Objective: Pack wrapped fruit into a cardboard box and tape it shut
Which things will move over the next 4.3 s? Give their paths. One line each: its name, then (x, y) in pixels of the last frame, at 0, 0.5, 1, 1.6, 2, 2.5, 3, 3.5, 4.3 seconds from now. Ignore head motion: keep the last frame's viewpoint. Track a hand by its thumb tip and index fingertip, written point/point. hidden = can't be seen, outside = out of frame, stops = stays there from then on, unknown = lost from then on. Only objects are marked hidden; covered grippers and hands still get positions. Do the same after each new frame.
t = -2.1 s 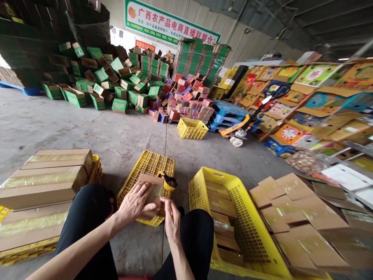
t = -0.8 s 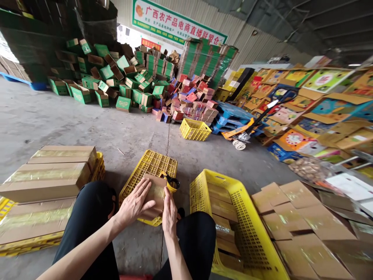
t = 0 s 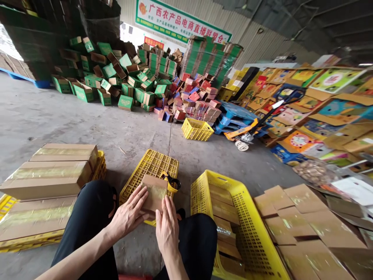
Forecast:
left hand: (148, 213)/(149, 191) (150, 209)/(150, 192) (151, 208)/(152, 187) (153, 212)/(149, 186) (145, 201)/(136, 183) unknown
right hand: (159, 211)/(163, 196) (161, 208)/(159, 196) (153, 196)/(149, 188) (166, 203)/(165, 190) (165, 206)/(160, 197) (145, 200)/(150, 186) (138, 201)/(138, 190) (162, 210)/(167, 201) (161, 207)/(167, 200)

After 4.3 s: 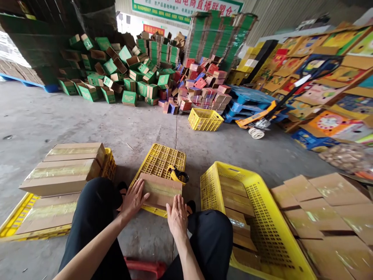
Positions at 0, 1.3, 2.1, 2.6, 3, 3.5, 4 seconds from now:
left hand: (148, 192)/(145, 181) (150, 192)/(148, 182) (146, 194)/(141, 181) (147, 194)/(141, 180) (149, 194)/(142, 180) (143, 186)/(143, 179) (133, 182)/(138, 178)
right hand: (168, 202)/(174, 195) (172, 197)/(177, 190) (173, 202)/(180, 193) (167, 207)/(179, 199) (162, 194)/(173, 186) (147, 192)/(152, 182) (136, 193)/(137, 178)

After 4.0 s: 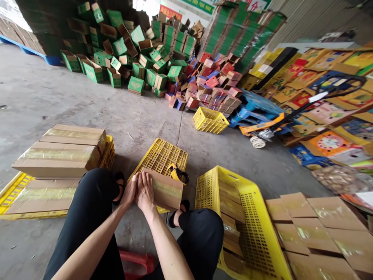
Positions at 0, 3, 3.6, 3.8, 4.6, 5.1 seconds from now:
left hand: (134, 177)/(139, 173) (151, 200)/(148, 185) (152, 199)/(154, 187) (152, 199)/(156, 188) (144, 187)/(146, 179) (146, 189)/(146, 179)

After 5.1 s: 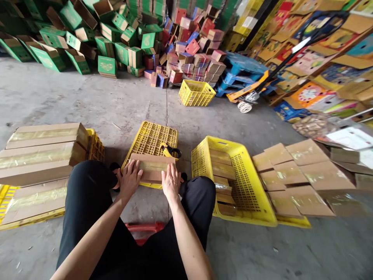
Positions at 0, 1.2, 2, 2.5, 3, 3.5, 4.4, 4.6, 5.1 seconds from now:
taped brown cardboard box: (152, 169) (153, 167) (153, 168) (152, 169) (153, 169) (167, 165) (154, 159) stops
left hand: (141, 170)/(139, 161) (140, 175)/(137, 165) (130, 169)/(133, 163) (140, 172)/(138, 165) (139, 167)/(134, 160) (147, 166)/(146, 159) (144, 165)/(145, 152) (145, 164)/(145, 153) (156, 169)/(158, 159)
right hand: (163, 171)/(166, 164) (163, 177)/(168, 170) (133, 175)/(130, 165) (167, 173)/(170, 165) (173, 172)/(176, 162) (169, 171)/(178, 155) (156, 166)/(152, 157) (158, 168)/(156, 157) (164, 167)/(161, 158)

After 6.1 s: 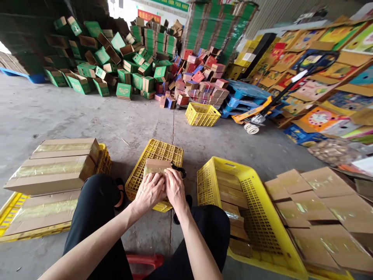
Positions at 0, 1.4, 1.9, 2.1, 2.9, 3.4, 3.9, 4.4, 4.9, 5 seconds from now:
left hand: (164, 185)/(168, 179) (151, 177)/(155, 168) (151, 177)/(155, 167) (152, 179)/(155, 168) (161, 190)/(163, 177) (146, 191)/(150, 176) (149, 190)/(152, 176) (150, 185)/(153, 175) (150, 179)/(151, 166) (149, 178)/(151, 166)
right hand: (168, 175)/(162, 170) (155, 175)/(151, 170) (168, 180)/(165, 171) (158, 189)/(165, 173) (165, 189)/(161, 177) (164, 192)/(162, 179) (165, 184)/(162, 179) (162, 175)/(162, 170) (155, 176)/(154, 168) (152, 176)/(150, 167)

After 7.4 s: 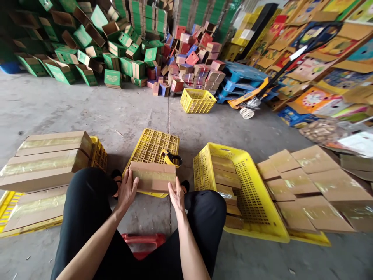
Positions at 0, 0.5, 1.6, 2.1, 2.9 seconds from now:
left hand: (137, 178)/(132, 168) (144, 180)/(140, 169) (137, 175)/(131, 167) (133, 175)/(131, 167) (133, 174)/(131, 166)
right hand: (170, 182)/(173, 177) (172, 176)/(174, 169) (155, 178)/(156, 169) (137, 178)/(136, 170) (171, 177)/(173, 170)

